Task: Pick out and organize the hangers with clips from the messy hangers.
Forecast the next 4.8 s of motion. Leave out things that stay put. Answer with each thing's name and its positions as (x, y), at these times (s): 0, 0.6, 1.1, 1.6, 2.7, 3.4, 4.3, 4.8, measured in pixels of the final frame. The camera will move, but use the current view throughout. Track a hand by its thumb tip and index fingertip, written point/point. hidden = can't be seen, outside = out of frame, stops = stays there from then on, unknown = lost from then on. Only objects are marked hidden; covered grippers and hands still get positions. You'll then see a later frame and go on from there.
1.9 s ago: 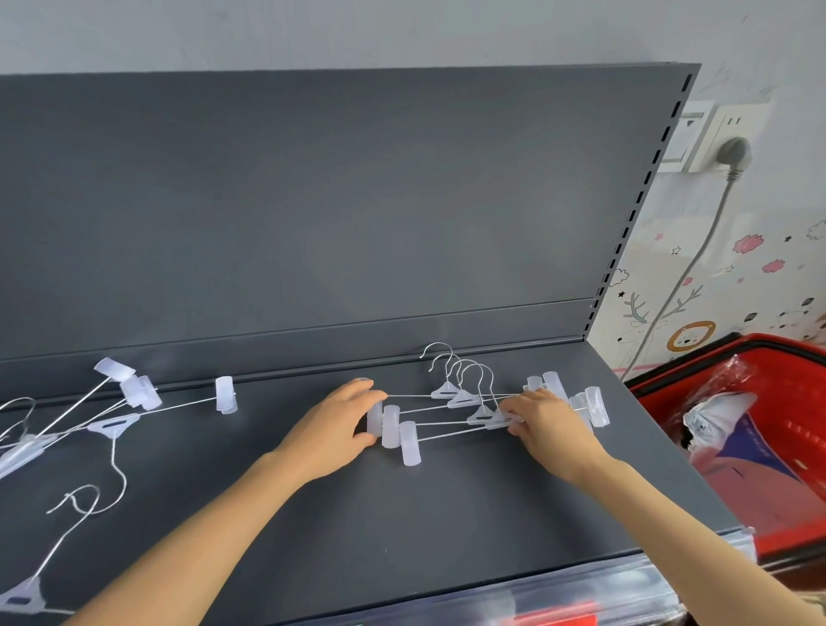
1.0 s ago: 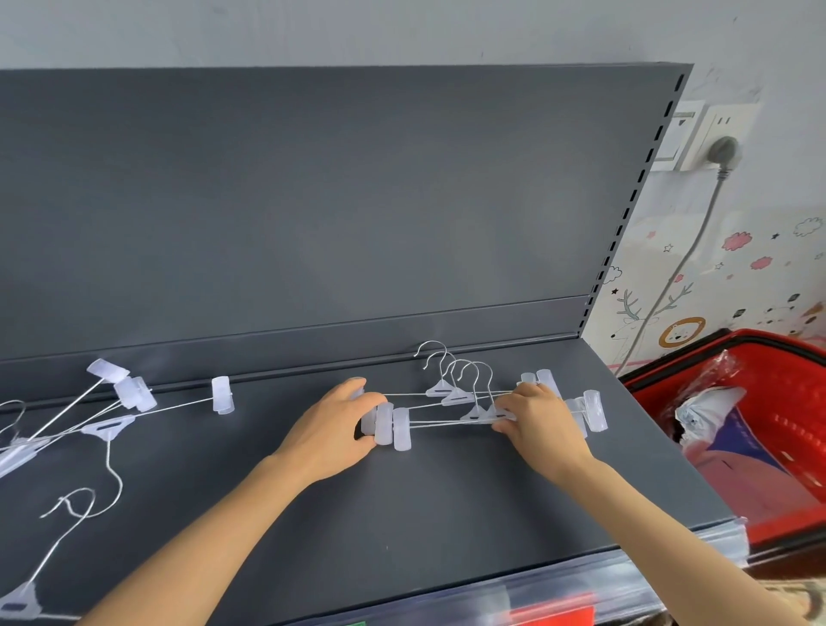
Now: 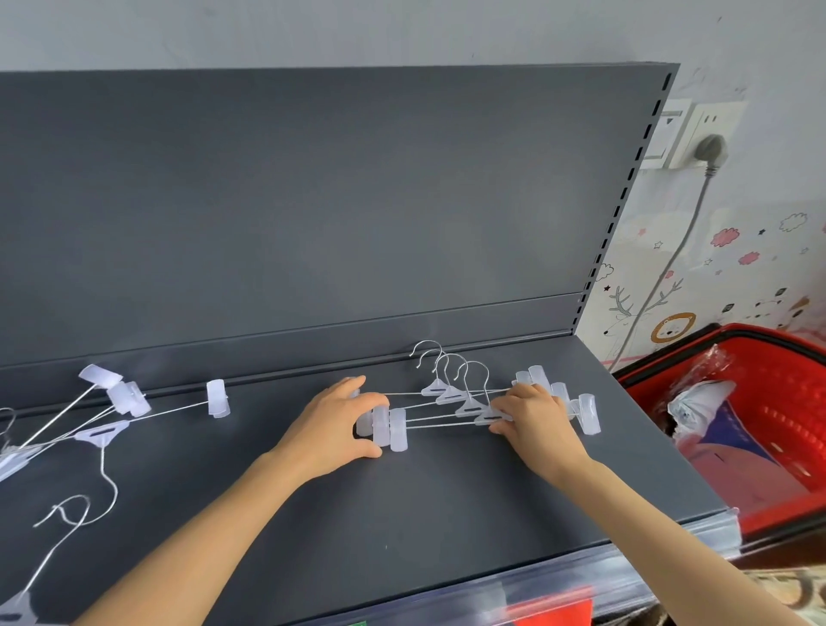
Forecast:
metal hanger with translucent clips: (102, 434) (102, 434) (102, 434) (102, 434) (16, 457) outside outside outside
metal hanger with translucent clips: (14, 611) (14, 611) (14, 611) (14, 611) (14, 611) (14, 611) (14, 611) (109, 549)
left hand: (380, 448)/(390, 399) (379, 448)/(389, 392) (348, 459)/(338, 373) (182, 514)/(165, 428) outside outside/(2, 508) outside outside
right hand: (497, 417)/(503, 421) (504, 424)/(501, 421) (421, 437)/(425, 391) (224, 491)/(230, 435) (77, 471)/(103, 437) (102, 427)/(112, 450) outside/(25, 607) (125, 554)/(109, 561)

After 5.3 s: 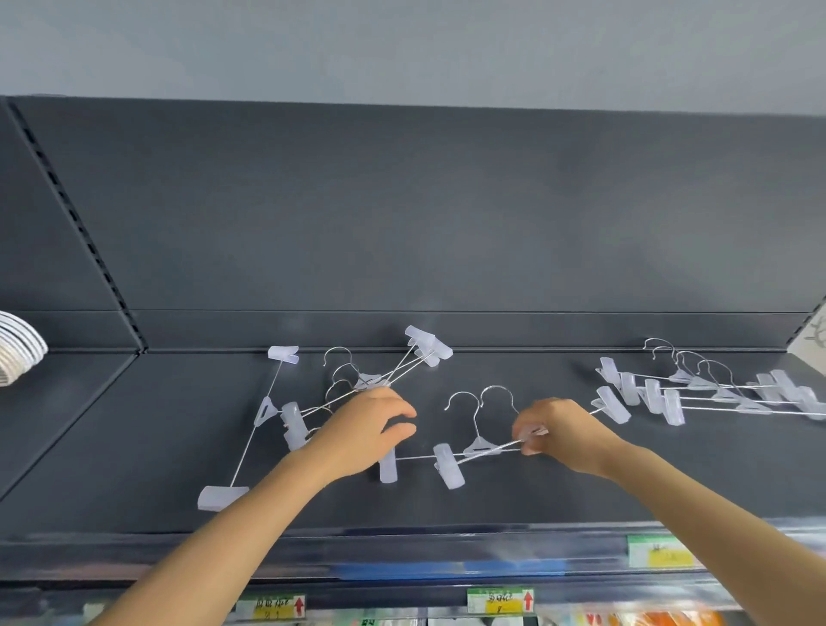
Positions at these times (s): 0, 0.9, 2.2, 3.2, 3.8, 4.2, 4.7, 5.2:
metal hanger with translucent clips: (480, 448) (492, 454) (538, 435) outside (802, 414) (786, 418) (771, 418) (761, 415)
metal hanger with translucent clips: (530, 434) (511, 451) (542, 440) (811, 436) (788, 422) (779, 426) stops
left hand: (410, 420)/(416, 411) (414, 430)/(411, 438) (445, 415)/(433, 432) (695, 408)/(683, 372) (712, 435)/(681, 378) (720, 430)/(690, 384) (715, 427)/(692, 382) (712, 424)/(697, 381)
right hand: (526, 448)/(518, 443) (534, 453)/(502, 450) (537, 444)/(530, 437) (821, 441)/(812, 421) (799, 424)/(786, 405) (794, 427)/(779, 412) (782, 432)/(766, 391) (791, 432)/(781, 422)

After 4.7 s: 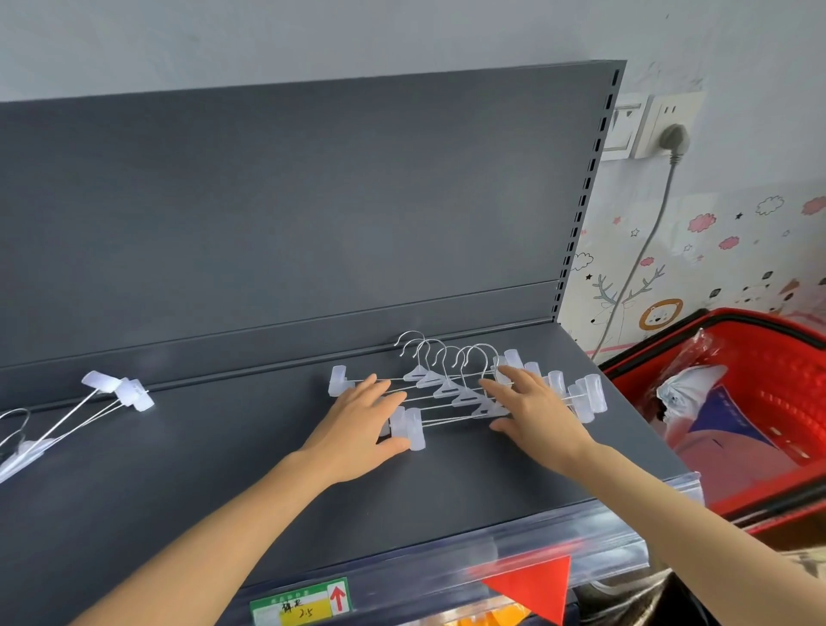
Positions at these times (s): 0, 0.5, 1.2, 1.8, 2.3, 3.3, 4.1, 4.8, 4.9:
metal hanger with translucent clips: (28, 449) (28, 449) (28, 449) (28, 449) (28, 449) (55, 461) (109, 462) (126, 446) (126, 442)
metal hanger with translucent clips: (26, 456) (26, 456) (26, 456) (26, 456) (26, 456) (17, 487) (82, 492) (107, 483) (99, 481)
metal hanger with translucent clips: (19, 462) (19, 462) (19, 462) (19, 462) (19, 462) (21, 489) (90, 491) (116, 484) (108, 481)
left hand: (410, 434)/(404, 384) (405, 432)/(405, 382) (353, 451)/(343, 381) (61, 550)/(67, 461) outside outside outside outside outside
right hand: (494, 421)/(484, 378) (501, 420)/(499, 409) (409, 428)/(413, 383) (147, 524)/(171, 452) outside/(3, 507) outside (23, 492)/(93, 485) (74, 483)/(116, 481) (81, 481)/(92, 491)

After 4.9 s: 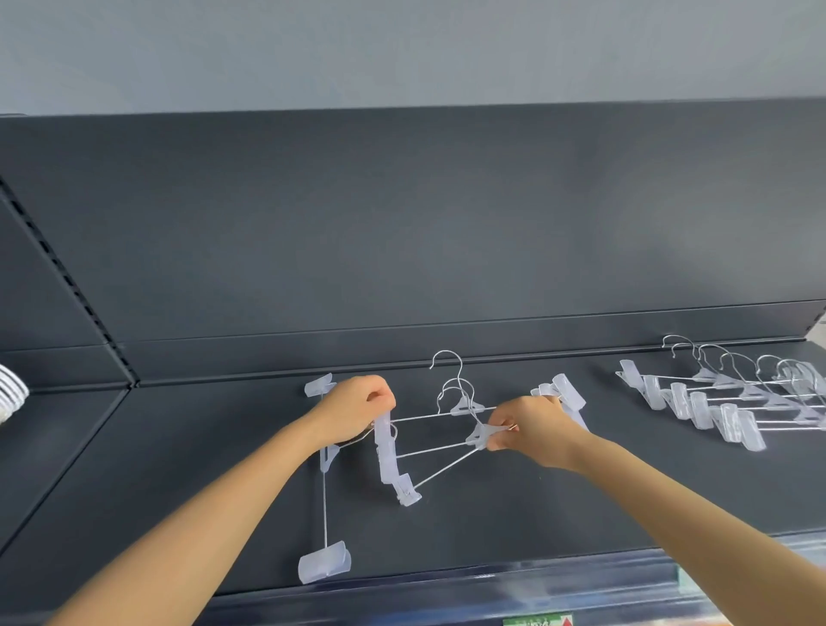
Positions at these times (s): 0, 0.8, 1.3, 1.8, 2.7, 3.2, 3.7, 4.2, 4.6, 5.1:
metal hanger with translucent clips: (466, 407) (453, 394) (461, 396) (501, 402) (486, 402) (490, 409) (479, 408) (486, 417) stops
metal hanger with translucent clips: (480, 436) (472, 426) (478, 429) (513, 430) (506, 447) (506, 450) (509, 432) (510, 420) stops
metal hanger with translucent clips: (489, 438) (484, 430) (491, 431) (525, 434) (525, 430) (535, 440) (532, 430) (532, 426) (529, 433) (533, 439)
left hand: (386, 401)/(387, 413) (373, 379)/(389, 375) (395, 374)/(394, 379) (427, 407)/(432, 400) (412, 417)/(419, 412) (412, 419)/(427, 425) (399, 410)/(415, 419) (427, 404)/(434, 414) (437, 424)/(443, 426) (446, 412)/(427, 422)
right hand: (485, 434)/(509, 443) (478, 428)/(480, 425) (489, 433)/(501, 438) (524, 429)/(530, 442) (521, 430)/(530, 442) (540, 449)/(554, 453) (539, 423)/(544, 431) (532, 435)/(538, 430) (528, 442)/(544, 436) (535, 447)/(563, 447)

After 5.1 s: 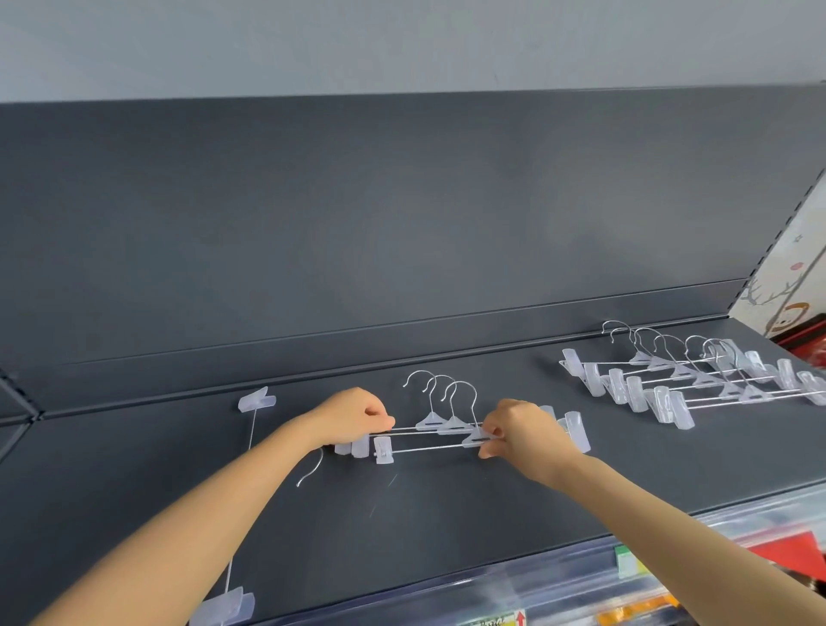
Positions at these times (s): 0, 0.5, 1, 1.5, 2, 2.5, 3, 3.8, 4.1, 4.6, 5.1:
metal hanger with translucent clips: (432, 422) (432, 422) (432, 422) (431, 419) (436, 419) (447, 407) (462, 394) stops
metal hanger with translucent clips: (454, 426) (454, 426) (454, 426) (454, 426) (458, 420) (468, 408) (484, 395) stops
metal hanger with translucent clips: (478, 439) (481, 407) (482, 431) (474, 437) (480, 433) (488, 422) (499, 408) stops
metal hanger with translucent clips: (247, 483) (247, 483) (247, 483) (247, 483) (247, 483) (247, 483) (247, 483) (247, 483) (247, 483) (231, 479) (210, 469)
left hand: (389, 419)/(368, 432) (399, 430)/(384, 417) (383, 389)/(370, 424) (418, 424)/(391, 427) (424, 438)/(420, 431) (439, 430)/(431, 415) (456, 415)/(448, 402) (407, 397)/(401, 371) (297, 430)/(293, 401) (224, 493)/(226, 461) (217, 493)/(203, 470)
right hand: (480, 447)/(506, 445) (479, 419)/(493, 415) (480, 442)/(504, 434) (476, 440)/(503, 444) (482, 429)/(496, 427) (495, 425)/(495, 412) (511, 414)/(518, 411) (456, 426)/(458, 400) (354, 440)/(363, 412) (274, 462)/(281, 460) (218, 416)/(204, 427)

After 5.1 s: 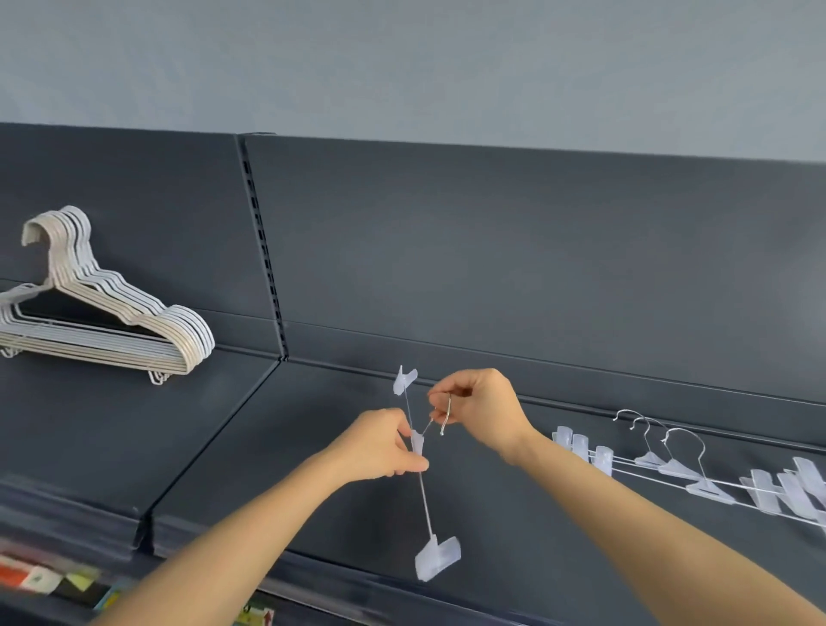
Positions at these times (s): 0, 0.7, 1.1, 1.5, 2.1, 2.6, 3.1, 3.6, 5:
metal hanger with translucent clips: (417, 443) (467, 430) (594, 477) (721, 507) (741, 500) (726, 507) (725, 504) (726, 505) (717, 506)
left hand: (426, 465)/(413, 442) (483, 445)/(478, 442) (537, 465)/(528, 454) (592, 493)/(595, 456) (627, 487)/(620, 443) (631, 474)/(618, 442) (620, 473)/(612, 440) (611, 453)/(608, 443) (650, 451)/(620, 433)
right hand: (445, 401)/(435, 406) (487, 438)/(487, 429) (634, 490)/(630, 497) (763, 514)/(771, 539) (771, 524)/(796, 540) (739, 537)/(733, 508) (763, 522)/(738, 513) (771, 531)/(753, 520) (735, 528)/(733, 508)

